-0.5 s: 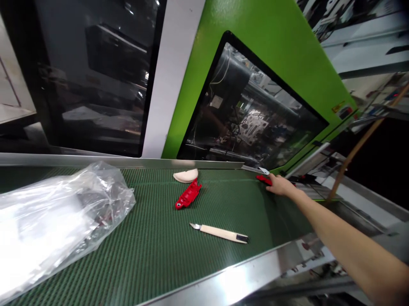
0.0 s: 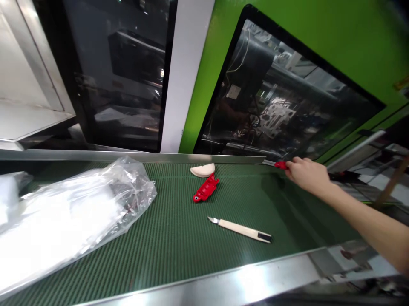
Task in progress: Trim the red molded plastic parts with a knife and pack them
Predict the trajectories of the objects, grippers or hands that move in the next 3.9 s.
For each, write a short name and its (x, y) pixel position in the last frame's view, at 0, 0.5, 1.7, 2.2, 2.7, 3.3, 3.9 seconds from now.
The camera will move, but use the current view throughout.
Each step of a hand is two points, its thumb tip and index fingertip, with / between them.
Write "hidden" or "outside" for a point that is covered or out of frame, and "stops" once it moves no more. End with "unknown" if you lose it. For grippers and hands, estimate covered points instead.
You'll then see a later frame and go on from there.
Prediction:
red molded plastic part: (206, 189) (206, 189) (219, 232) outside hidden hidden hidden
red molded plastic part: (281, 166) (163, 204) hidden (164, 216) stops
red molded plastic part: hidden (181, 190) hidden (187, 223) stops
craft knife with cream handle: (240, 229) (240, 229) (279, 215) outside outside outside outside
right hand: (283, 172)/(290, 170) (169, 219)/(174, 214) (317, 254)/(302, 228) unknown

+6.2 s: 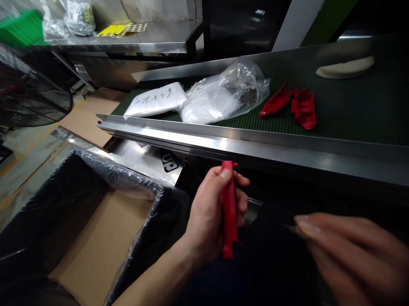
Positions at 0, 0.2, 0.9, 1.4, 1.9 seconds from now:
red molded plastic part: (229, 208) (238, 220) (249, 226) (258, 232) (260, 254)
craft knife with cream handle: (298, 230) (283, 206) (313, 219) (319, 219) (292, 221)
left hand: (232, 171)/(242, 179) (264, 212)/(253, 206) (278, 224)/(262, 219) (291, 238)/(272, 230) (279, 235)/(276, 231)
right hand: (315, 247)/(289, 232) (309, 228)/(291, 206) (305, 230)/(282, 209) (318, 224)/(297, 204) (326, 245)/(299, 225)

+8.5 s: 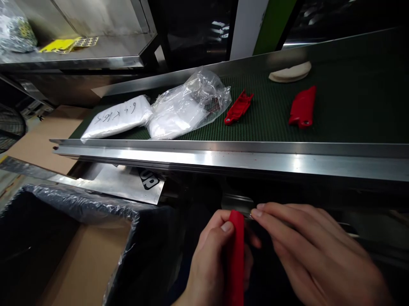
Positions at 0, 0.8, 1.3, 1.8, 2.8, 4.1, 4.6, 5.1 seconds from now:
red molded plastic part: (235, 258) (234, 266) (224, 251) (223, 249) (225, 269) hidden hidden (283, 298)
craft knife with cream handle: (252, 216) (276, 250) (284, 274) outside (262, 237) hidden hidden (324, 268)
left hand: (229, 221)/(250, 235) (228, 213)/(245, 228) (220, 203)/(234, 210) (216, 202)/(231, 211) (252, 257)/(237, 252) unknown
right hand: (280, 234)/(253, 218) (282, 262)/(253, 250) unknown

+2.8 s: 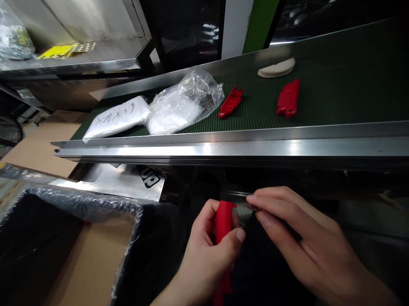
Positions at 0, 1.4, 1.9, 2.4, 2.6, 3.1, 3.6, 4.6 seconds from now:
red molded plastic part: (223, 238) hidden hidden (270, 248) (262, 257) (266, 258) (269, 263) (254, 262)
craft knife with cream handle: (253, 207) hidden hidden (302, 222) (291, 224) (288, 222) (298, 215) (317, 202)

